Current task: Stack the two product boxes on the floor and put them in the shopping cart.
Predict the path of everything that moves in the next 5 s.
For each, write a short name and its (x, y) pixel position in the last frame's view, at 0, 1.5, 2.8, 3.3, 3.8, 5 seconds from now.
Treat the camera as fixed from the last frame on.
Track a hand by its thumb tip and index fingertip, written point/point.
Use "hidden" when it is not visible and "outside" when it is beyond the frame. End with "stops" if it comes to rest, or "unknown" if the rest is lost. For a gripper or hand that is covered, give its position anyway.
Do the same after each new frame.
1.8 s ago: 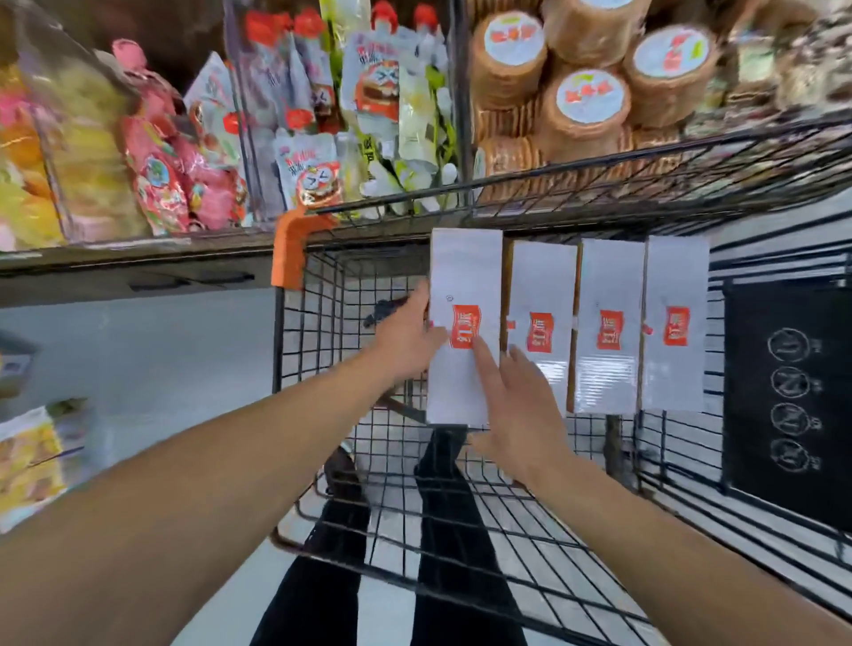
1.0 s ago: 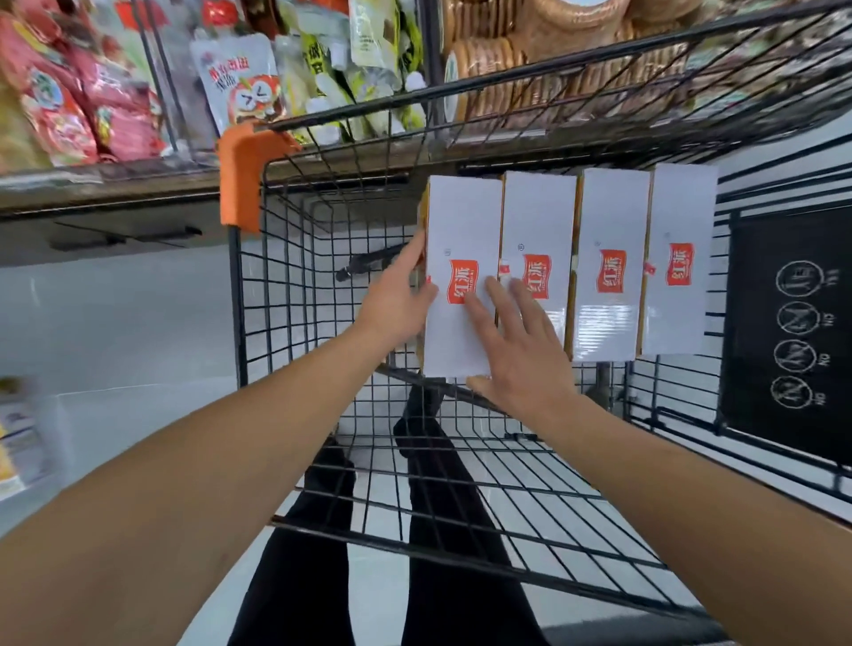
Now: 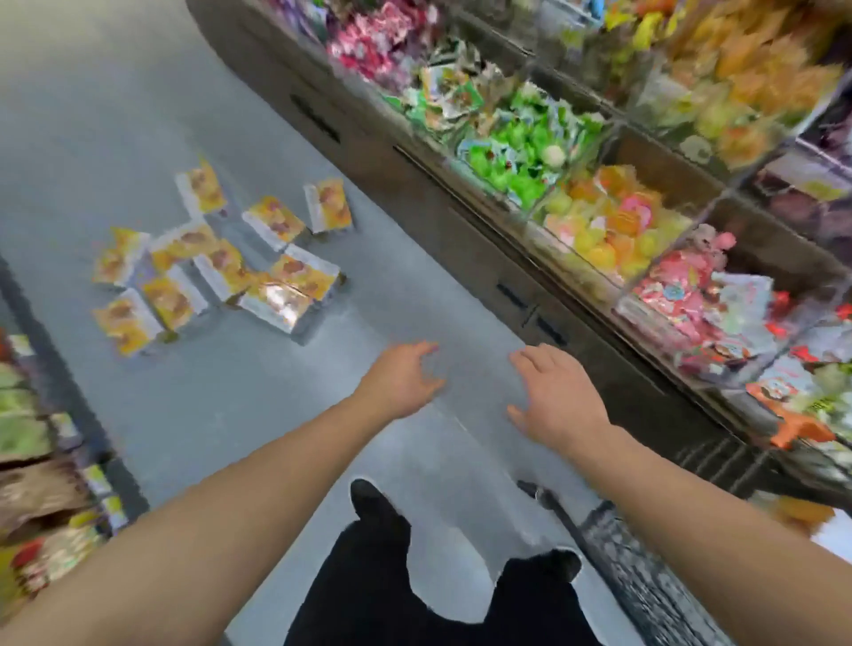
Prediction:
yellow and white snack box: (276, 302) (276, 302) (260, 309) (198, 244) (216, 258) outside
left hand: (448, 383)/(439, 348) (220, 303)/(210, 296) (230, 326)/(225, 313) (133, 234)/(145, 249) (144, 254)/(166, 216) outside/(783, 637)
right hand: (500, 402)/(509, 353) (255, 303)/(254, 282) (276, 302)/(288, 299) (226, 231)/(239, 224) (217, 277)/(280, 213) outside

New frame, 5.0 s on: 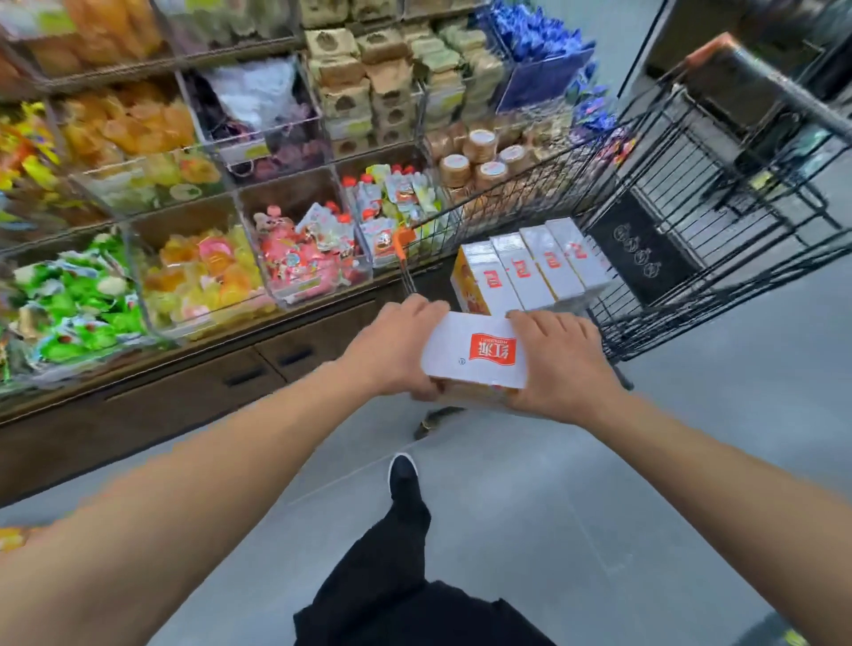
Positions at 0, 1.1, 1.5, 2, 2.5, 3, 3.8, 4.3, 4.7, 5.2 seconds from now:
yellow and white snack box: (477, 357) (453, 270) (453, 274) (459, 292) (453, 284) stops
yellow and white snack box: (71, 620) (71, 620) (71, 620) (71, 620) (71, 620) (71, 620) (71, 620) (71, 620) (81, 618) (47, 643)
left hand: (441, 395)/(445, 319) (458, 258)/(442, 263) (456, 276)/(441, 259) (461, 292)/(444, 273) (433, 263)/(419, 262) (162, 562)/(131, 555) outside outside outside outside
right hand: (487, 393)/(508, 312) (477, 298)/(479, 249) (477, 305)/(468, 265) (490, 334)/(476, 297) (449, 280)/(441, 264) (231, 503)/(206, 469) outside outside (83, 599)/(97, 561) (54, 612)/(73, 586)

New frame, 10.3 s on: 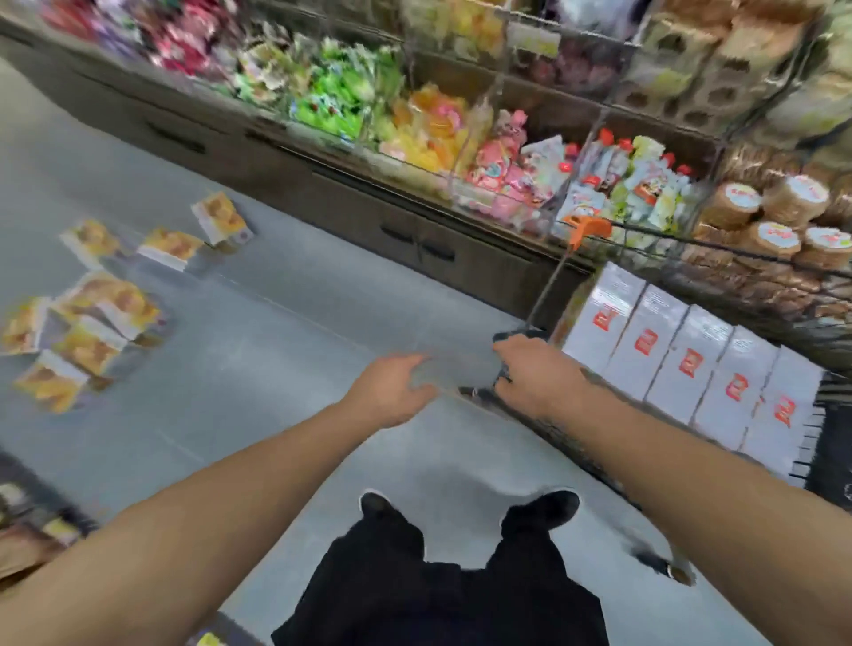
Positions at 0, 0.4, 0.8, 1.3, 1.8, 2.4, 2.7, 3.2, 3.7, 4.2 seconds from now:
yellow and white snack box: (53, 381) (53, 381) (53, 381) (53, 381) (53, 381) (43, 383) (35, 388) outside outside outside
left hand: (430, 387)/(430, 355) (143, 406)/(127, 377) outside outside outside (48, 403)/(44, 411) (50, 402)/(37, 403) outside outside outside
right hand: (497, 382)/(496, 359) (215, 369)/(211, 330) (50, 311)/(49, 287) outside outside (67, 377)/(62, 371) (50, 389)/(50, 376) outside outside outside

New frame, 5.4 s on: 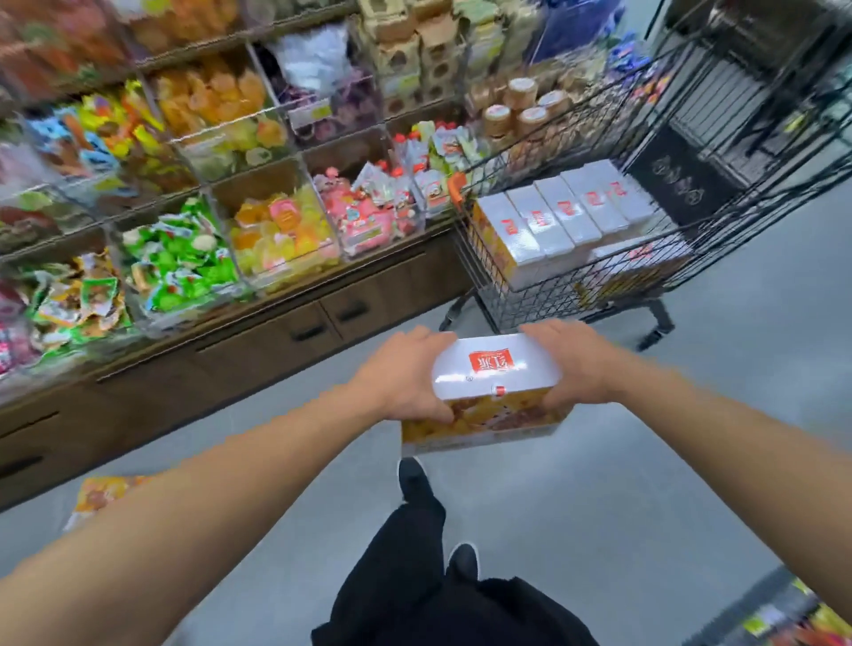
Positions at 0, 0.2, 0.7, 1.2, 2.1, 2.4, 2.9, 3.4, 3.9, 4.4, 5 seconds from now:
yellow and white snack box: (486, 389) (532, 277) (571, 141) (566, 185) (570, 256) (572, 238) (561, 231) stops
left hand: (462, 416)/(460, 349) (498, 317)/(499, 255) (535, 198)/(526, 140) (540, 226)/(517, 200) (552, 281)/(531, 265) (541, 253)/(529, 250) (438, 274)/(412, 274) (205, 596)/(165, 614) outside outside outside
right hand: (535, 412)/(521, 337) (570, 307)/(562, 261) (593, 179)/(592, 125) (594, 216)/(572, 185) (603, 267)/(577, 254) (589, 249)/(572, 242) (463, 254)/(441, 244) (242, 510)/(205, 501) outside outside outside

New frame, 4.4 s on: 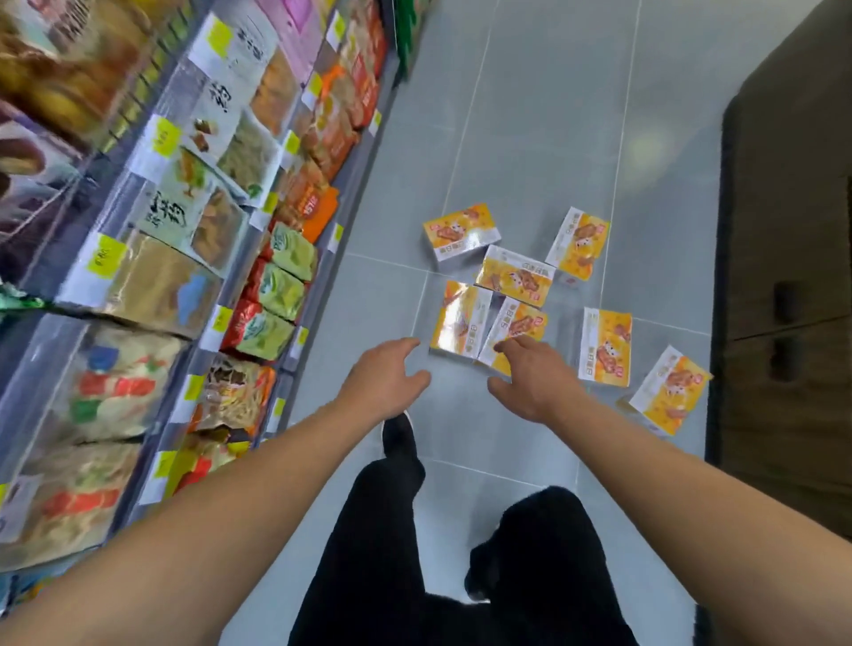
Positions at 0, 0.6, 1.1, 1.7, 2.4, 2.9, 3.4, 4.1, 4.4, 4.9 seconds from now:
yellow and white snack box: (462, 320) (462, 320) (458, 320) (463, 319) (540, 326) (624, 523) outside hidden hidden hidden
left hand: (425, 372)/(415, 337) (434, 324)/(428, 303) (446, 333)/(445, 326) (451, 336)/(443, 300) (497, 360)/(538, 259) (552, 504)/(648, 444) outside unknown
right hand: (489, 378)/(498, 344) (466, 332)/(476, 317) (462, 327)/(474, 321) (489, 330)/(499, 292) (557, 379)/(582, 296) (604, 598)/(704, 551) outside unknown

